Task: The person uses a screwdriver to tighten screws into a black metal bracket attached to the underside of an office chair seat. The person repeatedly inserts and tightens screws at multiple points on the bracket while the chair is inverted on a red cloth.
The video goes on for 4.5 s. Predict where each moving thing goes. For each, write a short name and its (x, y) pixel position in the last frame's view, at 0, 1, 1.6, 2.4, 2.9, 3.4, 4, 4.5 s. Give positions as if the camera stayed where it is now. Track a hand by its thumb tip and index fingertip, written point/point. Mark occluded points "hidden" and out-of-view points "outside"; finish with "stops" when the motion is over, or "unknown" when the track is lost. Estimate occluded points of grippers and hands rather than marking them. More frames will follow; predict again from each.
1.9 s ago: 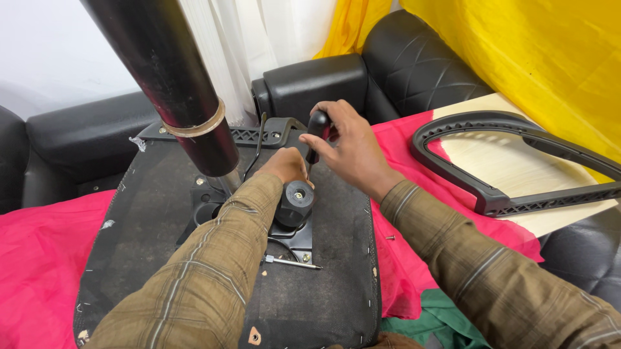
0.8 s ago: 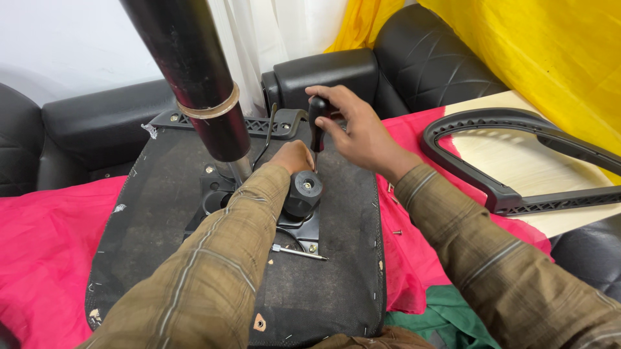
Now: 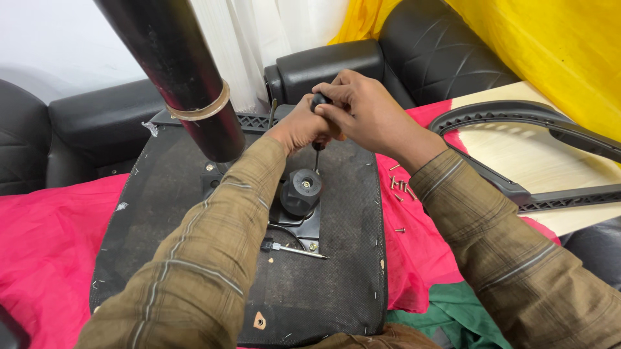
black-handled screwdriver: (318, 131) (325, 113) (323, 125) (324, 103) (316, 108) (319, 110) (316, 110) (322, 109)
left hand: (342, 131)/(336, 126) (355, 117)/(345, 105) (341, 112)/(341, 118) (342, 96)/(346, 96) (329, 104)/(323, 91) (338, 113)/(340, 113) (333, 108)/(332, 98) (343, 115)/(339, 122)
right hand: (322, 111)/(315, 89) (320, 108)/(325, 93) (313, 109)/(324, 89) (325, 100)/(322, 81) (321, 111)/(307, 92) (322, 116)/(322, 96) (320, 115)/(311, 96) (325, 115)/(327, 96)

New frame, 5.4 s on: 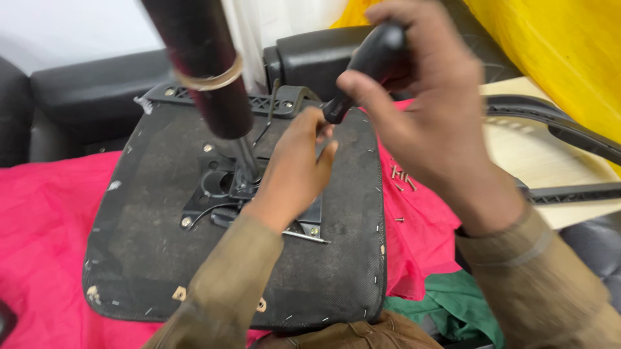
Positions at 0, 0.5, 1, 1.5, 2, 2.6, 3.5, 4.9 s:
black-handled screwdriver: (357, 78) (173, 187) (156, 189) (151, 191) (137, 194) (145, 188) (142, 186) (136, 167)
left hand: (333, 147)/(327, 128) (202, 228)/(194, 216) (195, 223)/(184, 216) (190, 220)/(189, 214) (188, 220)/(189, 213) (189, 220)/(191, 214) (190, 220)/(188, 214) (185, 160)/(186, 158)
right hand: (348, 83)/(376, 23) (159, 195)/(151, 142) (144, 195)/(140, 154) (139, 194)/(135, 153) (135, 186)/(110, 146) (138, 180)/(124, 145) (121, 179)/(124, 148) (106, 194)/(103, 153)

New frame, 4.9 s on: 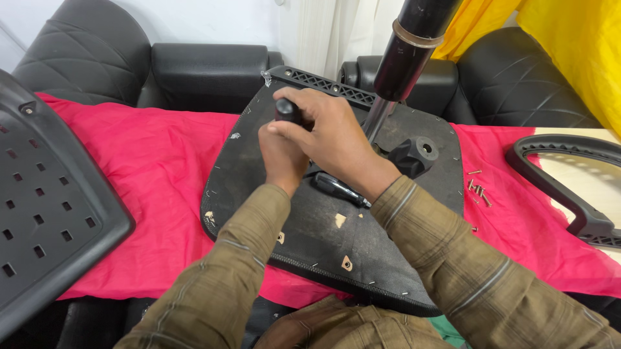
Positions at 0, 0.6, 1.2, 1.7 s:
black-handled screwdriver: (286, 116) (297, 109) (317, 114) (302, 128)
left hand: (314, 122)/(312, 122) (320, 112)/(304, 107) (338, 120)/(327, 105) (320, 132)/(316, 131)
right hand: (275, 128)/(280, 96) (299, 122)/(291, 91) (305, 112)/(304, 92) (294, 116)/(289, 89)

